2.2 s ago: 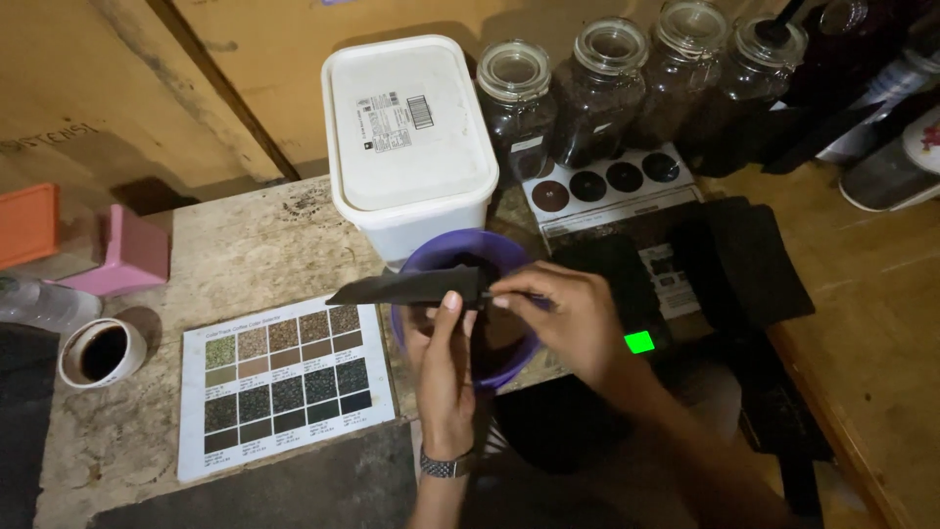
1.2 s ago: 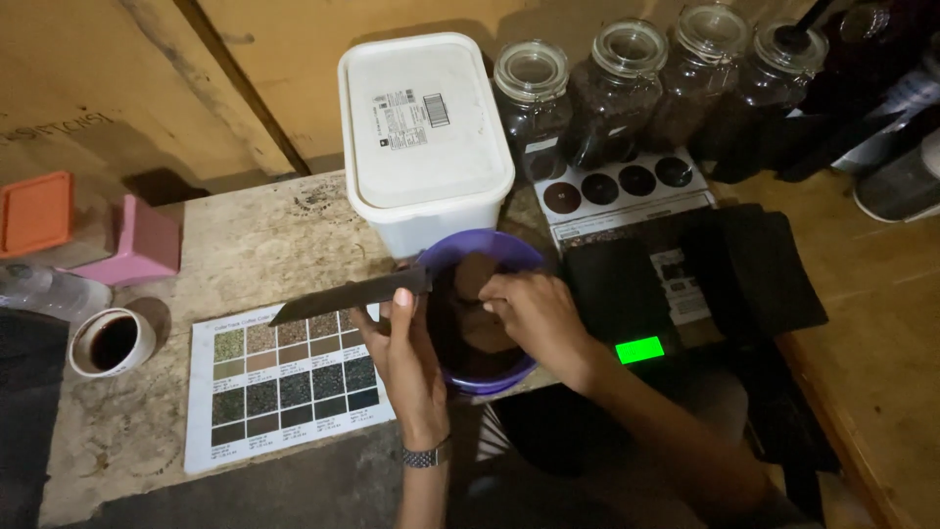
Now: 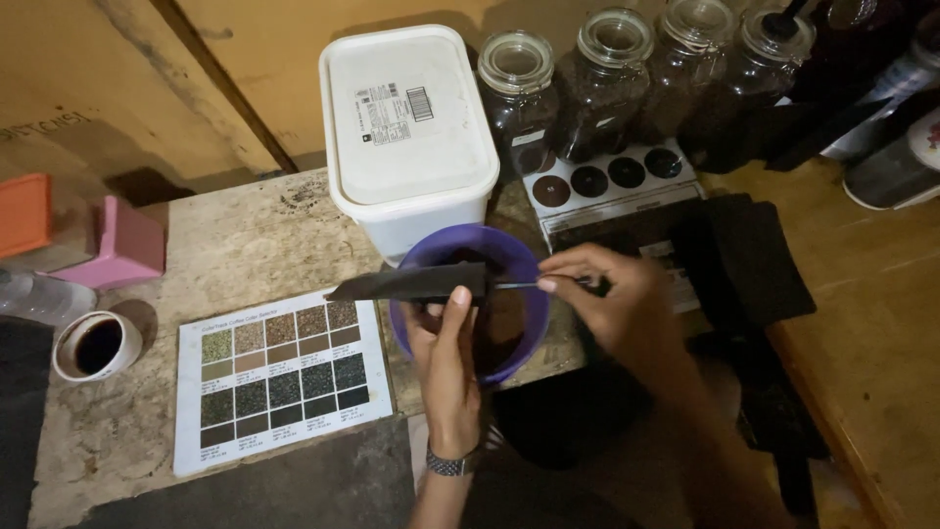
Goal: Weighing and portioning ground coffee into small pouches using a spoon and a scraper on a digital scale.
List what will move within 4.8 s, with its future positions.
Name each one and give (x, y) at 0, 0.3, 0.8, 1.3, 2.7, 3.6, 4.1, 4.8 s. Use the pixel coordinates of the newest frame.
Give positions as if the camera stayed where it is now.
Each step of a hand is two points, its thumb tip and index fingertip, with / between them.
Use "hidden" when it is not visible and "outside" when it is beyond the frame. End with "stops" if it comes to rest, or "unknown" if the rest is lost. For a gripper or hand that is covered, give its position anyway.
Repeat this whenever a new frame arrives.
small black pouch: (411, 282) (415, 283) (349, 292) (350, 293) (417, 285) (339, 294) (355, 289) (423, 290)
thin dark spoon: (514, 285) (499, 291) (516, 263) (483, 293) (498, 289) (476, 305) (519, 293) (516, 284)
left hand: (462, 293)/(425, 261) (466, 292)/(435, 266) (398, 289)/(354, 267) (401, 289)/(355, 278) (464, 294)/(437, 264) (394, 295)/(350, 282) (407, 291)/(364, 280) (473, 300)/(441, 269)
right hand: (538, 285)/(541, 271) (493, 297)/(499, 284) (540, 273)/(534, 266) (493, 293)/(491, 287) (495, 293)/(507, 280) (483, 305)/(479, 295) (540, 287)/(543, 264) (498, 303)/(509, 281)

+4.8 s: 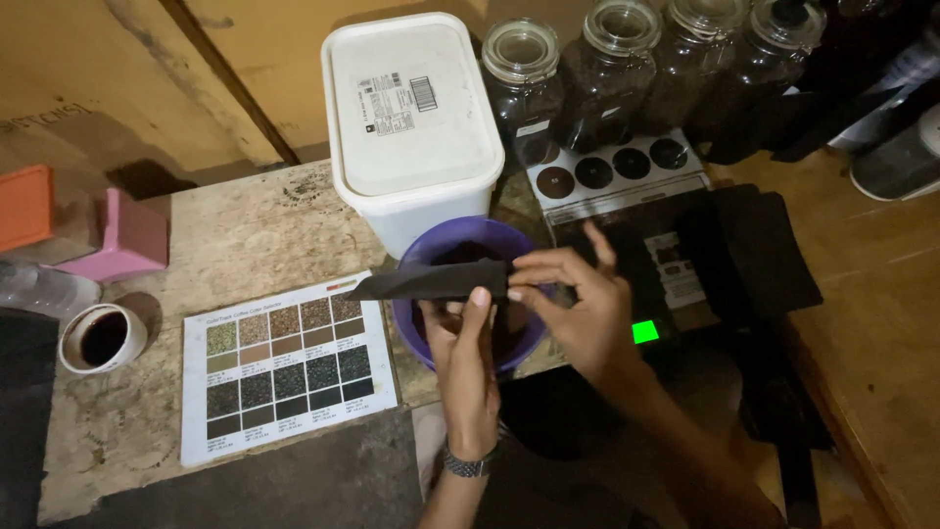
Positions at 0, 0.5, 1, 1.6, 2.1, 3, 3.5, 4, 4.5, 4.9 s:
small black pouch: (430, 281) (376, 302) (473, 290) (481, 262) (476, 270) (637, 227) (628, 255) stops
thin dark spoon: (523, 275) (521, 268) (532, 300) stops
left hand: (481, 291)/(448, 260) (416, 305)/(397, 279) (448, 298)/(497, 269) (422, 291)/(495, 279) (471, 299)/(371, 271) (475, 293)/(418, 244) (483, 298)/(434, 247) (487, 295)/(441, 246) (492, 296)/(449, 248) (497, 294)/(456, 246)
right hand: (506, 294)/(518, 272) (571, 267)/(574, 260) (539, 289)/(542, 275) (532, 243)/(532, 240) (515, 250)/(519, 248) (708, 198)/(711, 200) (680, 229)/(685, 218) (709, 240)/(714, 217) (700, 251)/(704, 240) (696, 256)/(703, 243)

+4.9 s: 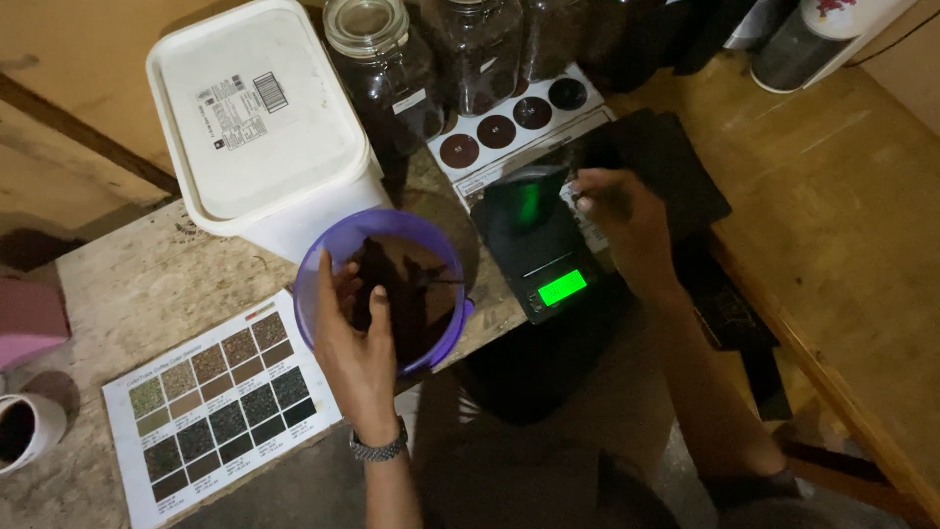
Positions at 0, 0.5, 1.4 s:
left hand: (376, 290)/(320, 251) (379, 285)/(335, 252) (385, 282)/(351, 253)
right hand: (576, 200)/(583, 184) (572, 201)/(574, 181) (568, 185)/(562, 162)

